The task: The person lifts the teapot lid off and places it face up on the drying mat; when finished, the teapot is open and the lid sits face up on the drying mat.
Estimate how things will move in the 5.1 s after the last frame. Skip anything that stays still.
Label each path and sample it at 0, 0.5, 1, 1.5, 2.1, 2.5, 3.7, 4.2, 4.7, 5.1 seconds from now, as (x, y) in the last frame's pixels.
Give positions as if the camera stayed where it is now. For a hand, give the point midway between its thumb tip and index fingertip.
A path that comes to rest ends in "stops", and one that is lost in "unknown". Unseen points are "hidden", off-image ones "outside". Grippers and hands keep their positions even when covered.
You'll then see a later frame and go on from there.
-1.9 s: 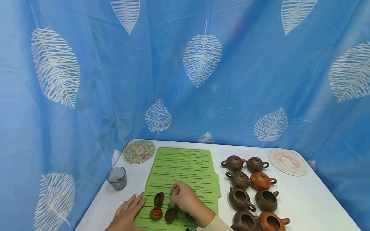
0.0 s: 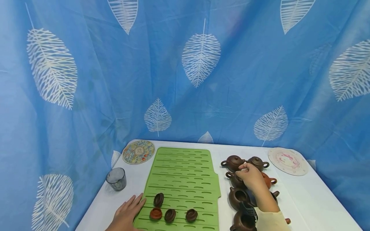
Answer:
dark brown teapot lid: (240, 176) (240, 176) (239, 175) (240, 174) (239, 169) (238, 168) (206, 170) (181, 183) (173, 193) (171, 198)
right hand: (240, 171) (242, 175) (244, 177) (244, 175) (242, 170) (240, 170) (206, 171) (182, 185) (176, 195) (176, 200)

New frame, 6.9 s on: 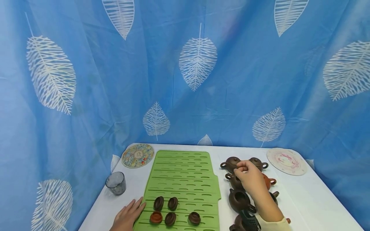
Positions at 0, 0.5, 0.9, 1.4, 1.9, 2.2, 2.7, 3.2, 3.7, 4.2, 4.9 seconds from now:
orange-red teapot lid: (259, 178) (259, 178) (259, 178) (259, 178) (259, 177) (261, 173) (258, 169) (258, 167) (257, 165) (253, 165) (226, 169)
right hand: (238, 169) (258, 172) (262, 176) (265, 180) (265, 177) (267, 175) (264, 171) (259, 172) (257, 167) (251, 165) (225, 171)

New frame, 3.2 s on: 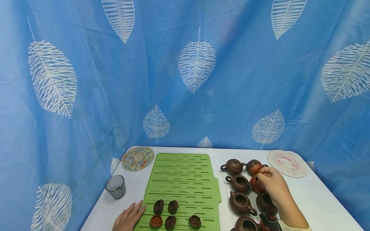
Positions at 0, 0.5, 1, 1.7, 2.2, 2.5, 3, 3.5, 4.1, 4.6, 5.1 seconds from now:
orange-red teapot lid: (258, 169) (257, 168) (252, 167) (226, 171) (210, 181) (201, 188) (193, 200) (191, 203) (194, 204) (198, 203) (198, 203)
right hand: (259, 174) (257, 169) (251, 168) (225, 174) (209, 181) (201, 191) (196, 205) (196, 208) (199, 206) (205, 194) (230, 165)

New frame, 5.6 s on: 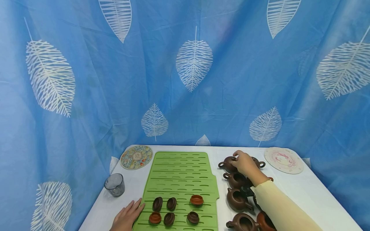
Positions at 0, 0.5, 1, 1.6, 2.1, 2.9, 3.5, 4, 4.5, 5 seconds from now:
dark brown teapot lid: (231, 160) (231, 160) (231, 159) (233, 156) (233, 154) (212, 154) (192, 158) (177, 164) (169, 170) (167, 172)
right hand: (234, 160) (234, 161) (235, 159) (235, 160) (234, 159) (213, 158) (193, 162) (178, 168) (171, 174) (170, 175)

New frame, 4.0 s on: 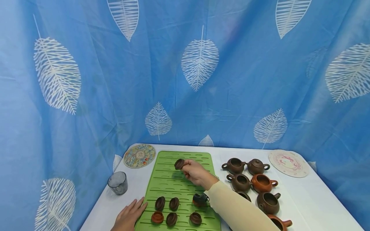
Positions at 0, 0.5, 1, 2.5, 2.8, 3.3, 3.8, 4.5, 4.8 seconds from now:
dark brown teapot lid: (180, 164) (172, 170) (170, 172) stops
right hand: (181, 168) (174, 174) (173, 175) (214, 171) (227, 169) (245, 162) (262, 161) (259, 163) (260, 163)

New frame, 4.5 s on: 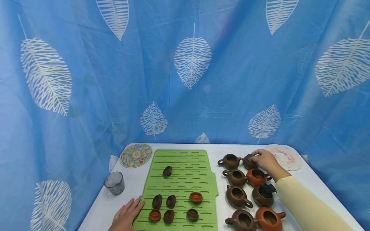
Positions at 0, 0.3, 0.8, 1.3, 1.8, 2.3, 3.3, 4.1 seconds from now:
dark brown teapot lid: (250, 158) (250, 158) (250, 157) (252, 155) (253, 155) (251, 151) (215, 155) (189, 168)
right hand: (254, 158) (254, 158) (255, 157) (257, 157) (256, 158) (252, 153) (217, 158) (192, 170)

